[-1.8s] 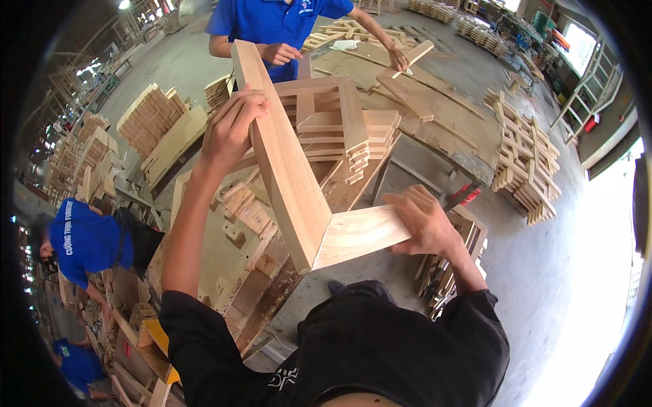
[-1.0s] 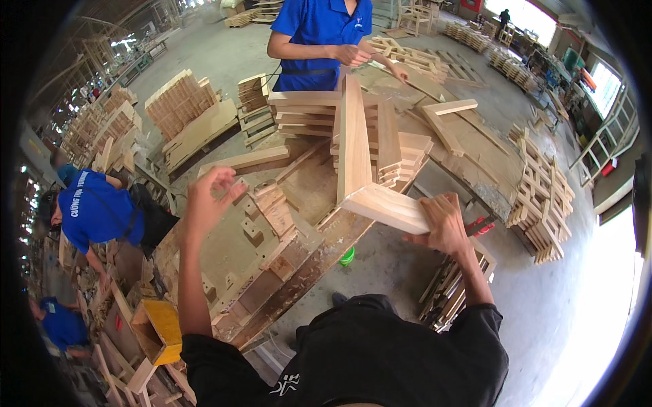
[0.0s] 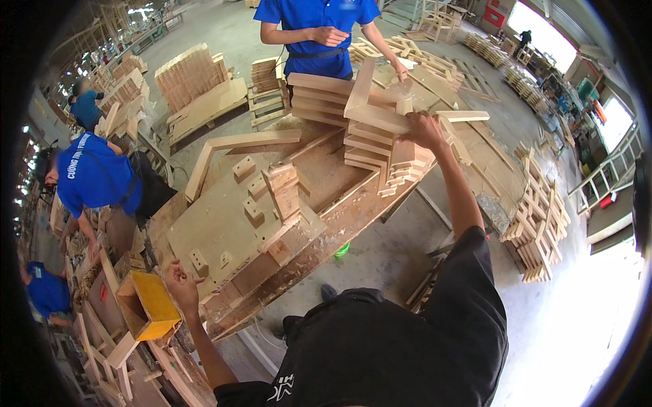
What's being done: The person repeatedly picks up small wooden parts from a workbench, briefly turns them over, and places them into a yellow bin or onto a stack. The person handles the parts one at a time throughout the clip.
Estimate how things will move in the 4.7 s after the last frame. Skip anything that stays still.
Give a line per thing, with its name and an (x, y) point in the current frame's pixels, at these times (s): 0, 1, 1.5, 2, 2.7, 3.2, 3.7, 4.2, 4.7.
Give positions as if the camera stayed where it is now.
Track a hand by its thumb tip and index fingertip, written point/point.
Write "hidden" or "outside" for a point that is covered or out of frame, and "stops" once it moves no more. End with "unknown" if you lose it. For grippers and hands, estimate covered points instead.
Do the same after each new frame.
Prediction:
L-shaped wooden frame part: hidden (105, 339) (105, 339) (111, 330) (83, 343) (125, 327) (270, 270) (272, 261) (270, 254)
left hand: (188, 273)/(184, 270) (215, 337)/(212, 329) (194, 406)/(190, 406) outside outside (147, 377)/(129, 367) (241, 303)/(228, 298) (252, 280)/(229, 260) (257, 275)/(236, 257)
right hand: (395, 141)/(406, 121) (213, 337)/(200, 329) (124, 367)/(109, 349) (135, 382)/(124, 373) (76, 364)/(71, 353) (55, 303)/(61, 305) (272, 252)/(293, 215) (276, 232)/(317, 194) (275, 211)/(320, 182)

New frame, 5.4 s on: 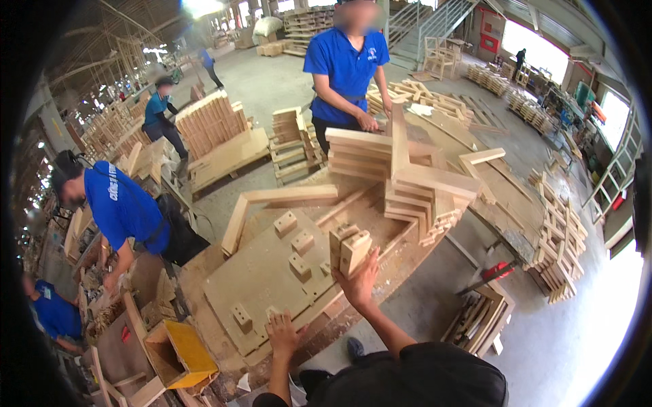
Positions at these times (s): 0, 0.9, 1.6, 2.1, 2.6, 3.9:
L-shaped wooden frame part: (322, 302) (326, 301) (318, 305) (315, 307) (313, 312) (321, 304)
left hand: (309, 325)/(285, 309) (308, 322)/(286, 306) (297, 330)/(270, 318) (271, 357)/(242, 358) (265, 364)/(243, 357) (260, 365)/(242, 361)
right hand: (335, 272)/(378, 249) (470, 173)/(476, 168) (336, 264)/(368, 233) (342, 269)/(379, 240) (339, 276)/(370, 253) (343, 270)/(359, 251)

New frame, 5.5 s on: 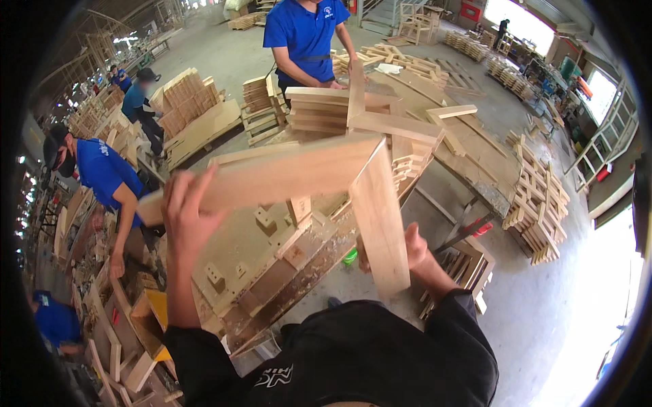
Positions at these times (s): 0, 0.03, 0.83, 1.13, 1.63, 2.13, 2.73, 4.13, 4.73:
L-shaped wooden frame part: (326, 168) (325, 163) (312, 182) (306, 198) (325, 210) (402, 90) (370, 88) hidden hidden
left hand: (220, 208)/(216, 166) (219, 200)/(215, 156) (232, 109)/(238, 76) (250, 70)/(244, 62) (277, 68)/(280, 53) (322, 90)/(338, 56) (195, 228)/(188, 210) outside outside
right hand: (417, 225)/(359, 241) (419, 224)/(360, 237) (422, 230)/(408, 180) (450, 191)/(440, 167) (458, 191)/(465, 168) (410, 179)/(442, 161) (398, 117)/(413, 116) outside/(122, 397) outside

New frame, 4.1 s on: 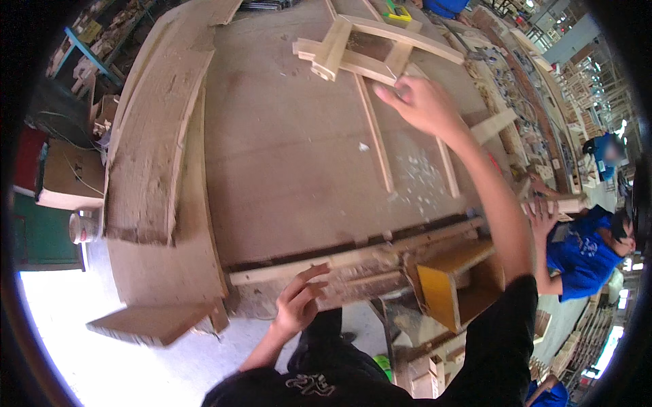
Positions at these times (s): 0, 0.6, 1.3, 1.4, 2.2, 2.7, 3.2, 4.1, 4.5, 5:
L-shaped wooden frame part: (369, 27) (371, 15) hidden outside outside outside outside outside outside outside
left hand: (312, 292)/(321, 293) (271, 270)/(280, 266) (415, 392)/(456, 385) (429, 394)/(451, 386) (423, 390)/(446, 386) (422, 393)/(439, 385) (423, 394)/(446, 388) (421, 360)/(440, 344) (419, 354)/(435, 335) (422, 365)/(432, 343)
right hand: (377, 96)/(400, 95) (335, 42)/(350, 59) outside outside outside outside outside outside outside outside

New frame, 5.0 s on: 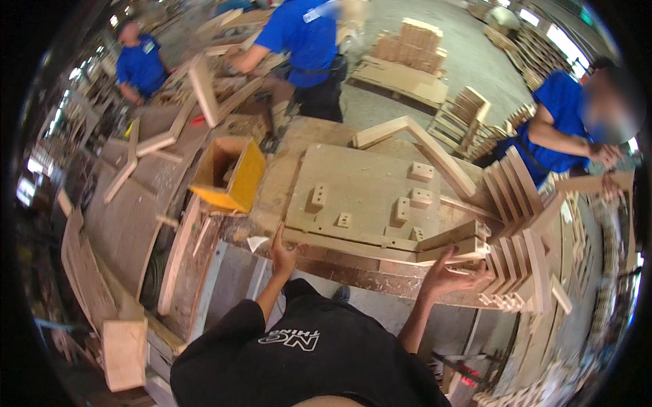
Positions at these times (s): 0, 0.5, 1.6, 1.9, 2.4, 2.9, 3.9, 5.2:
L-shaped wooden frame part: (385, 254) (385, 253) (381, 251) (263, 152) (209, 163) (214, 171) (247, 193) (235, 167)
left hand: (308, 242)/(284, 222) (311, 241)/(285, 220) (305, 251)/(307, 241) (208, 225)/(198, 211) (194, 224)/(180, 210) (202, 232)/(184, 220) (212, 230)/(199, 227) (226, 231)/(219, 226)
right hand: (455, 247)/(491, 269) (448, 237)/(490, 260) (428, 259)/(455, 255) (323, 163)/(345, 138) (289, 130)/(283, 127) (297, 146)/(287, 150) (275, 161)/(272, 142) (246, 121)/(228, 112)

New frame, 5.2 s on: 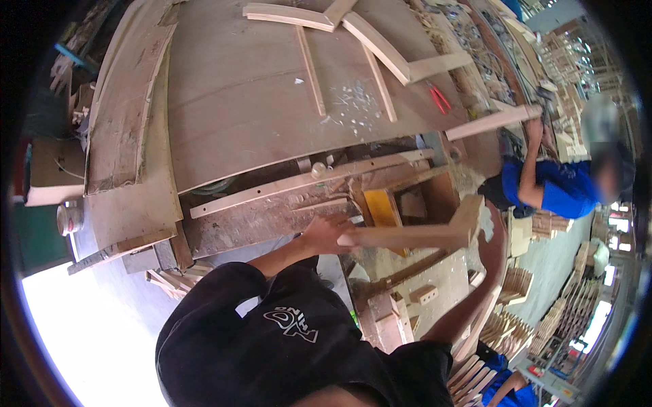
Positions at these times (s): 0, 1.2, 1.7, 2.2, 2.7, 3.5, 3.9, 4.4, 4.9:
L-shaped wooden frame part: (433, 236) (418, 249) (389, 190) (407, 211) (396, 213) stops
L-shaped wooden frame part: (337, 11) outside (551, 255) outside (393, 398) (403, 356) (399, 348) (394, 337) (394, 344)
left hand: (354, 250)/(351, 230) (357, 256)/(361, 235) (356, 237)/(348, 212) (397, 268)/(396, 245) (366, 357)/(376, 348) (388, 324)/(411, 313) (385, 320)/(409, 311) (383, 317)/(409, 308) (370, 291)/(385, 274)
right hand: (485, 231)/(490, 202) outside (521, 360)/(547, 307) outside outside (417, 384)/outside (415, 380)/(414, 406) (413, 367)/(418, 386) (414, 371)/(413, 397)

